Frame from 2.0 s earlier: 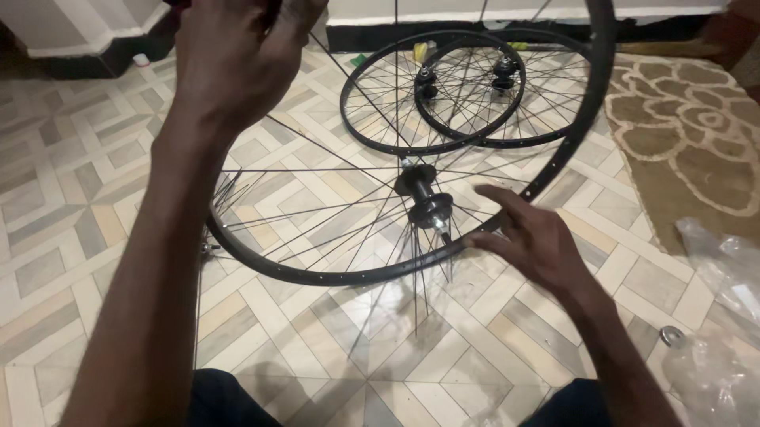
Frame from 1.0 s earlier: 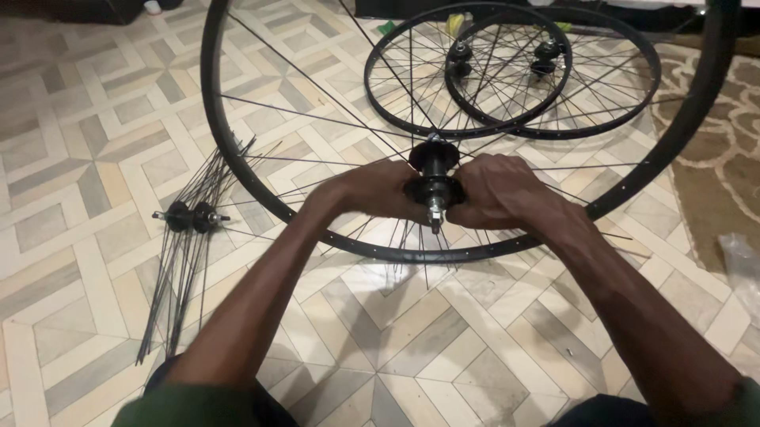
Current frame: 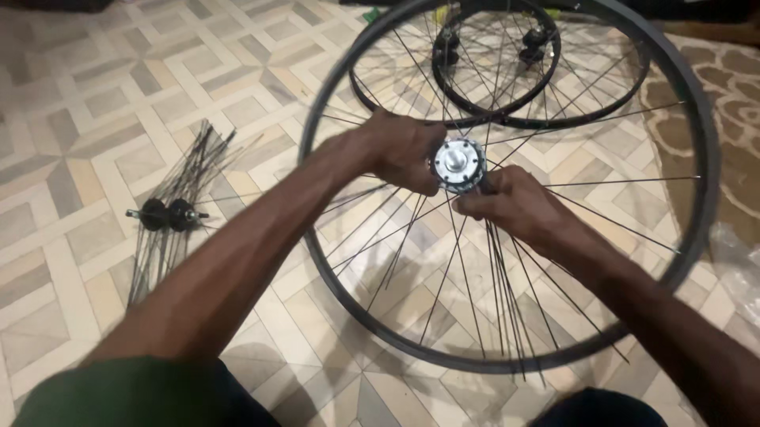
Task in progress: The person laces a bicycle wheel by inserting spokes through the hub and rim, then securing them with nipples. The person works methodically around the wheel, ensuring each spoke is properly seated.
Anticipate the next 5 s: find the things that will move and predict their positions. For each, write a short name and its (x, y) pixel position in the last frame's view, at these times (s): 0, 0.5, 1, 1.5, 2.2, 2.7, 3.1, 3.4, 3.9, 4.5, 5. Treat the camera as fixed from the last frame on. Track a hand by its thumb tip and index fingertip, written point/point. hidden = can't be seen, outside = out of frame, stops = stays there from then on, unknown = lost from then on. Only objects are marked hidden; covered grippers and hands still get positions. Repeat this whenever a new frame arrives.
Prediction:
partly laced black bicycle wheel: (463, 172) (447, 201) (438, 199) (432, 218) (425, 207) (427, 207) (425, 205) (425, 204) (424, 207) stops
left hand: (423, 189)/(422, 155) (429, 193)/(432, 167) (423, 184)/(431, 164) (417, 192)/(430, 184) (431, 231)/(417, 229) (401, 228)/(392, 212) (426, 241)/(419, 218) (411, 234)/(409, 218) (452, 250)/(439, 268) (453, 244)/(439, 250) (462, 247)/(443, 245)
right hand: (460, 209)/(475, 220) (437, 212)/(450, 225) (426, 210)/(437, 219) (444, 309)/(451, 330) (472, 309)/(449, 306) (454, 317)/(458, 306) (467, 312)/(466, 305) (463, 309)/(456, 306) (470, 315)/(460, 315) (603, 301)/(582, 303) (565, 299)/(570, 319)

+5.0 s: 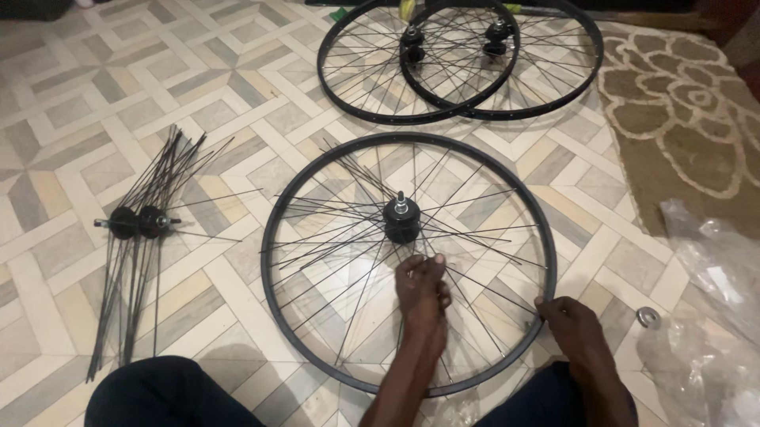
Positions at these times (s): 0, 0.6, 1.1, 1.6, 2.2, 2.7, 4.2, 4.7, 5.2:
partly laced black bicycle wheel: (401, 224) (393, 224) (391, 226) (387, 225) (381, 222) (389, 222) stops
left hand: (441, 260)/(424, 259) (461, 287)/(443, 262) (480, 290)/(438, 264) (503, 335)/(510, 333) (516, 319)/(516, 320) (522, 311)/(520, 317) (525, 320)/(520, 322) (528, 317)/(521, 317) (529, 314)/(531, 294)
right hand: (538, 299)/(544, 316) (537, 300)/(540, 319) (536, 301)/(541, 319) (538, 292)/(548, 311) (515, 330)/(526, 330) (562, 335)/(558, 331) (536, 334)/(540, 329) (535, 331)/(535, 322) (533, 335)/(536, 324)

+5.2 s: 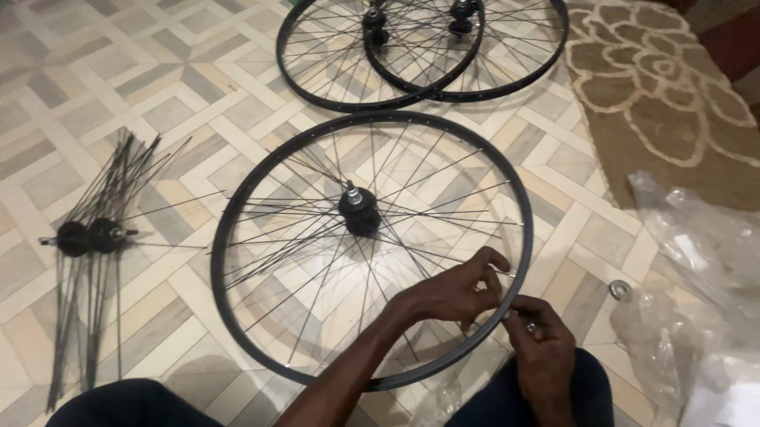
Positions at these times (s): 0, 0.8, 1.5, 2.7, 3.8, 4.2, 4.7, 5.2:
left hand: (499, 296)/(502, 276) (494, 297)/(502, 265) (493, 299)/(504, 261) (481, 294)/(488, 300) (489, 300)/(483, 309) (488, 303)/(481, 310) (488, 303)/(488, 290) (491, 294)/(491, 279)
right hand: (506, 315)/(510, 304) (503, 316)/(505, 308) (500, 316)/(504, 308) (530, 304)/(529, 300) (497, 320)/(502, 318) (495, 321)/(500, 316) (493, 318)/(496, 311) (490, 319)/(493, 312)

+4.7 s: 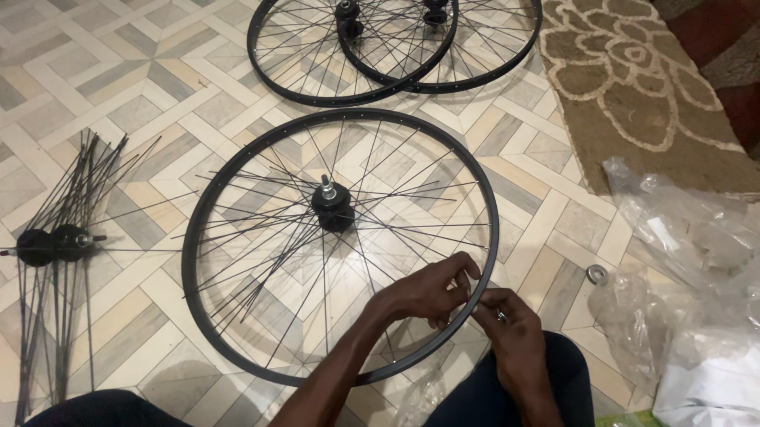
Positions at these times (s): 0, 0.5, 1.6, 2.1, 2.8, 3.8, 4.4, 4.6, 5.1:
handful of small silver spoke nipples: (501, 316) (500, 316) hidden hidden hidden hidden (502, 303) (505, 300) hidden
left hand: (469, 292)/(469, 279) (472, 283)/(471, 268) (411, 250)/(417, 226) (329, 222)/(325, 200) (366, 240)/(365, 236) (362, 252)/(374, 252) (418, 267)/(365, 236) (427, 255)/(368, 234) (423, 249)/(382, 235)
right hand: (475, 306)/(478, 299) (473, 308)/(475, 301) (481, 306)/(479, 300) (475, 297)/(477, 301) (473, 297)/(480, 288) (474, 296)/(480, 289) (508, 287)/(498, 277) (505, 296)/(496, 285) (477, 284)/(466, 300)

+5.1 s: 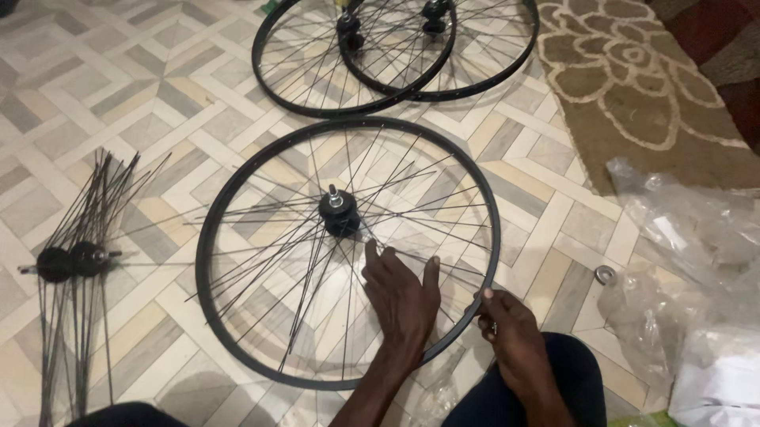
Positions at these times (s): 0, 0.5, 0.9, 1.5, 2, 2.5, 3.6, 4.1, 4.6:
left hand: (431, 255)/(390, 243) (475, 285)/(468, 295) (472, 288)/(466, 297) (473, 292)/(467, 298) (468, 292)/(466, 297) (470, 294)/(468, 298) (471, 294)/(472, 277) (472, 292)/(472, 275) (473, 288)/(472, 266)
right hand: (486, 288)/(475, 305) (501, 301)/(489, 288) (510, 295)/(507, 295) (498, 298)/(494, 291) (478, 310)/(482, 307) (480, 310)/(484, 307) (477, 311)/(478, 306) (487, 314)/(480, 305) (483, 312)/(478, 302)

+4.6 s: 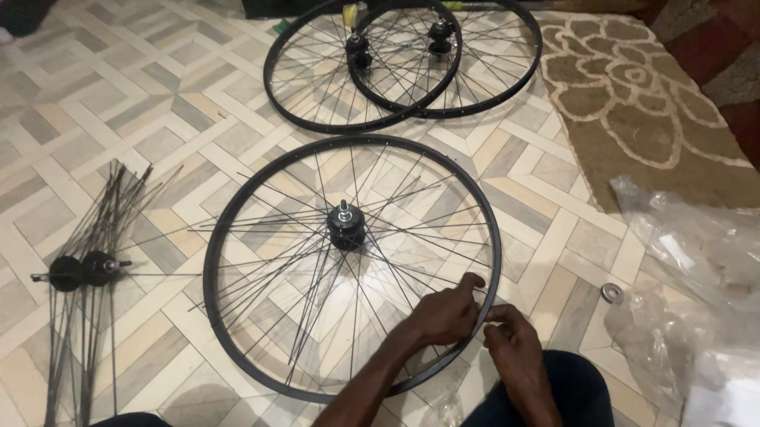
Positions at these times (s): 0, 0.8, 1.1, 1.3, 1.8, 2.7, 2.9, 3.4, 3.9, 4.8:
left hand: (478, 305)/(477, 282) (477, 305)/(479, 279) (483, 316)/(479, 294) (470, 357)/(458, 329) (469, 305)/(472, 307) (461, 315)/(467, 323) (463, 314)/(468, 321) (472, 311)/(469, 322) (475, 311)/(468, 321) (486, 327)/(482, 303)
right hand: (488, 329)/(483, 318) (489, 329)/(485, 321) (493, 326)/(486, 319) (495, 318)/(489, 311) (518, 309)/(510, 304) (496, 324)/(493, 317) (488, 326)/(490, 319) (483, 329)/(487, 326) (480, 328)/(485, 322) (497, 327)/(495, 320)

